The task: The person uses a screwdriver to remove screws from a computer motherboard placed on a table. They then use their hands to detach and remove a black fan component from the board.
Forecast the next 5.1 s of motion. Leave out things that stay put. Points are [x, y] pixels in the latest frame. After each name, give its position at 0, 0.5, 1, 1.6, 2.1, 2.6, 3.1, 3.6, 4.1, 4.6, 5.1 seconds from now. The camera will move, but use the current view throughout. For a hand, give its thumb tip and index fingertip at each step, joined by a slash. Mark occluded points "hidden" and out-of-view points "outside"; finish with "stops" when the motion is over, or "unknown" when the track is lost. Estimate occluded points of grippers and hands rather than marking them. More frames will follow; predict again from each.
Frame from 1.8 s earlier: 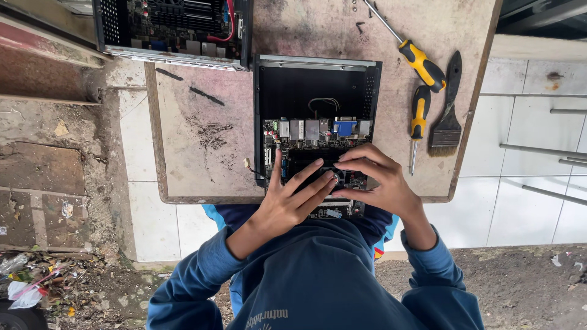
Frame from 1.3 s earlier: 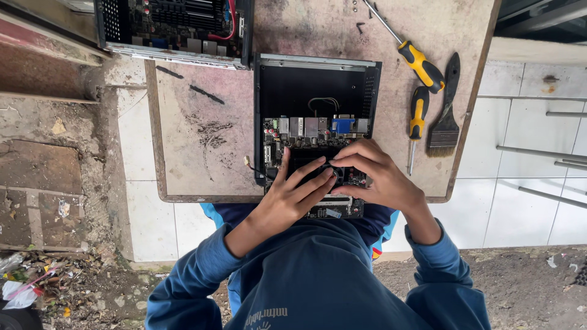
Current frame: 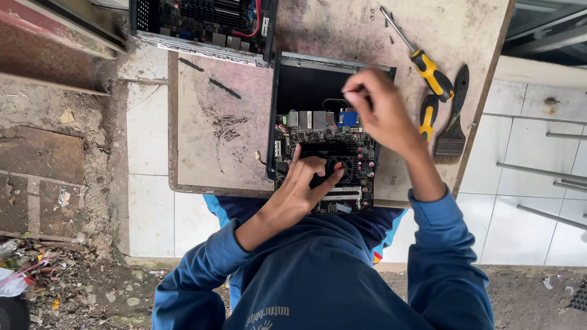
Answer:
small yellow and black screwdriver: [426, 131] [426, 131] [426, 131] [426, 131] [426, 131] [426, 131] [426, 131] [426, 131] [450, 174] [373, 180] [373, 180]
computer motherboard: [326, 162] [331, 162] [314, 157] [313, 156] [314, 156] [315, 157] [314, 155] [315, 153] [312, 156] stops
small black cooling fan: [340, 170] [349, 171] [332, 164] stops
small dark screw: hidden [362, 86] [342, 87] [322, 156] [314, 159] [313, 159] [316, 157] hidden hidden hidden hidden
left hand: [327, 181]/[339, 171] [339, 183]/[348, 175] [320, 176]/[334, 165] [323, 177]/[332, 168] [327, 177]/[330, 169] [325, 178]/[329, 167] [325, 177]/[330, 168] [315, 178]/[335, 167] stops
right hand: [349, 89]/[345, 89] [356, 89]/[355, 85] [354, 84]/[351, 82] [328, 157]/[324, 153] [321, 157]/[316, 159] [321, 154]/[317, 157] [326, 165]/[324, 164] [433, 122]/[443, 123] [459, 182]/[457, 164] [365, 187]/[382, 172] [368, 191]/[384, 176]

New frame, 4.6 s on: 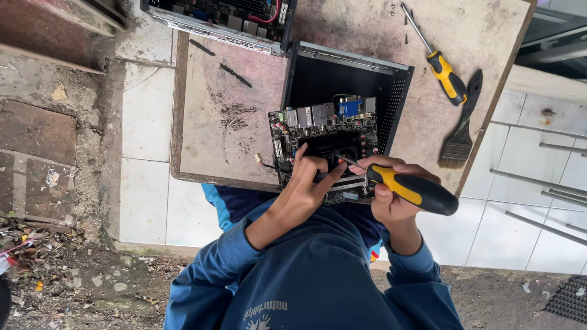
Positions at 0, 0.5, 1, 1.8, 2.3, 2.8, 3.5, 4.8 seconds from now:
small yellow and black screwdriver: [390, 179] [388, 179] [389, 171] [358, 166] [366, 170] [373, 174] [393, 197] [372, 229]
left hand: [327, 171]/[345, 164] [326, 171]/[345, 164] [327, 172]/[344, 163] [330, 176]/[334, 174] [335, 176]/[339, 167] [333, 175]/[344, 164] [338, 178]/[346, 165] [342, 174]/[349, 162]
right hand: [382, 186]/[400, 171] [384, 190]/[401, 176] [363, 176]/[396, 158] [349, 194]/[354, 167] [336, 150]/[378, 164] [408, 167]/[401, 189] [383, 211]/[417, 209] [368, 245]/[382, 231]

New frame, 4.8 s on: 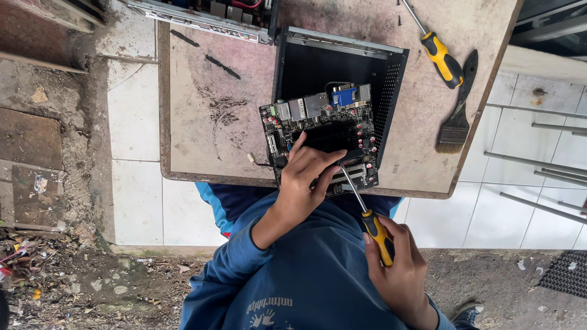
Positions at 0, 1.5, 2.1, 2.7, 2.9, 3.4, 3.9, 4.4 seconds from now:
small yellow and black screwdriver: [370, 220] [342, 197] [385, 189] [363, 179] [364, 170] [380, 154] [381, 152] [380, 143]
small black cooling fan: [334, 159] [350, 154] [351, 151] [347, 152] [346, 151] [348, 153] [350, 156] [345, 152]
left hand: [337, 165]/[343, 152] [334, 161]/[337, 151] [335, 154]/[336, 149] [334, 153]/[332, 148] [333, 152]/[332, 148] [334, 152]/[332, 148] [329, 155]/[336, 149] [306, 163]/[314, 154]
right hand: [366, 236]/[380, 221] [349, 170]/[339, 167] [355, 171]/[365, 185] [342, 164]/[352, 174] [341, 161]/[354, 169] [340, 163]/[364, 164] [346, 161]/[364, 164] [356, 153]/[364, 150]

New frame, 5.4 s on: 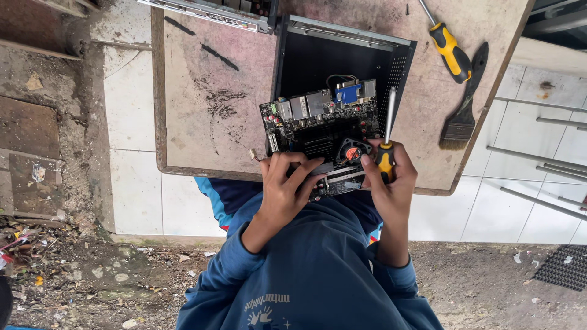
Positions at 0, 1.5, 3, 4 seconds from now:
small yellow and black screwdriver: [386, 147] [370, 182] [336, 183] [422, 125]
left hand: [322, 172]/[322, 159] [332, 170]/[334, 153] [334, 168]/[332, 154] [324, 166]/[315, 154]
right hand: [368, 158]/[372, 145] [353, 164]/[362, 153] [366, 172]/[348, 174] [379, 136]/[403, 117]

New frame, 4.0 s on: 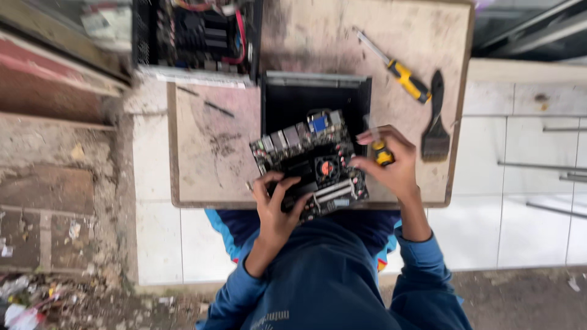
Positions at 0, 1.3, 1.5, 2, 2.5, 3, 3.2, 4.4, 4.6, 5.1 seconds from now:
small yellow and black screwdriver: [378, 147] [327, 158] [326, 160] [323, 159] [320, 164] [322, 165] [322, 164] [327, 159] [329, 159] [368, 148]
computer motherboard: [309, 167] [300, 160] stops
small black cooling fan: [327, 168] [319, 164] [317, 164] stops
left hand: [308, 191]/[297, 181] [289, 185]/[276, 175] [278, 180]/[275, 180] [290, 193]/[282, 169] [294, 181]/[287, 162] [296, 180]/[289, 158] [296, 178]/[292, 157] [301, 176]/[313, 162] [297, 175]/[313, 168] [292, 174]/[314, 169]
right hand: [347, 160]/[362, 142] [321, 174]/[319, 149] [321, 175]/[319, 148] [321, 173]/[316, 148] [320, 175]/[312, 153] [321, 177]/[313, 155] [322, 176]/[312, 153] [312, 178]/[325, 122] [314, 179]/[332, 121] [345, 154]/[354, 132]

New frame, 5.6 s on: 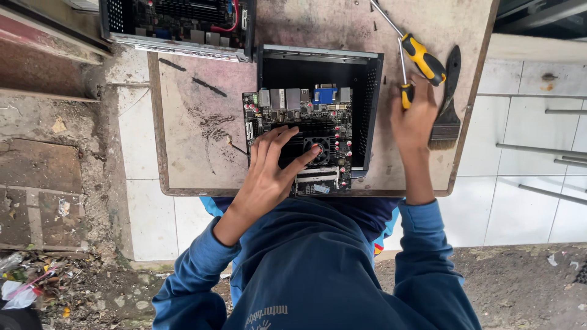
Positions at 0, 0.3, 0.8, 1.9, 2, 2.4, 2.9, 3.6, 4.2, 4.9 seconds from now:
small yellow and black screwdriver: [405, 87] [397, 85] [397, 85] [397, 85] [397, 85] [397, 85] [397, 85] [433, 115] [387, 179] [383, 182]
small dark screw: [384, 80] [384, 80] hidden [325, 155] [324, 156] [324, 157] [326, 156] hidden hidden hidden
left hand: [299, 162]/[316, 150] [302, 164]/[317, 151] [303, 163]/[319, 150] [303, 161]/[318, 148] [304, 161]/[317, 148] [303, 161]/[316, 149] [303, 163]/[316, 149] [283, 157]/[315, 145] stops
right hand: [400, 89]/[410, 74] [392, 86]/[401, 65] [402, 80]/[395, 82] [334, 162]/[327, 162] [334, 163]/[325, 161] [333, 160]/[323, 162] [336, 161]/[329, 154] [437, 121]/[452, 115] [383, 180]/[375, 161] [391, 194]/[406, 168]

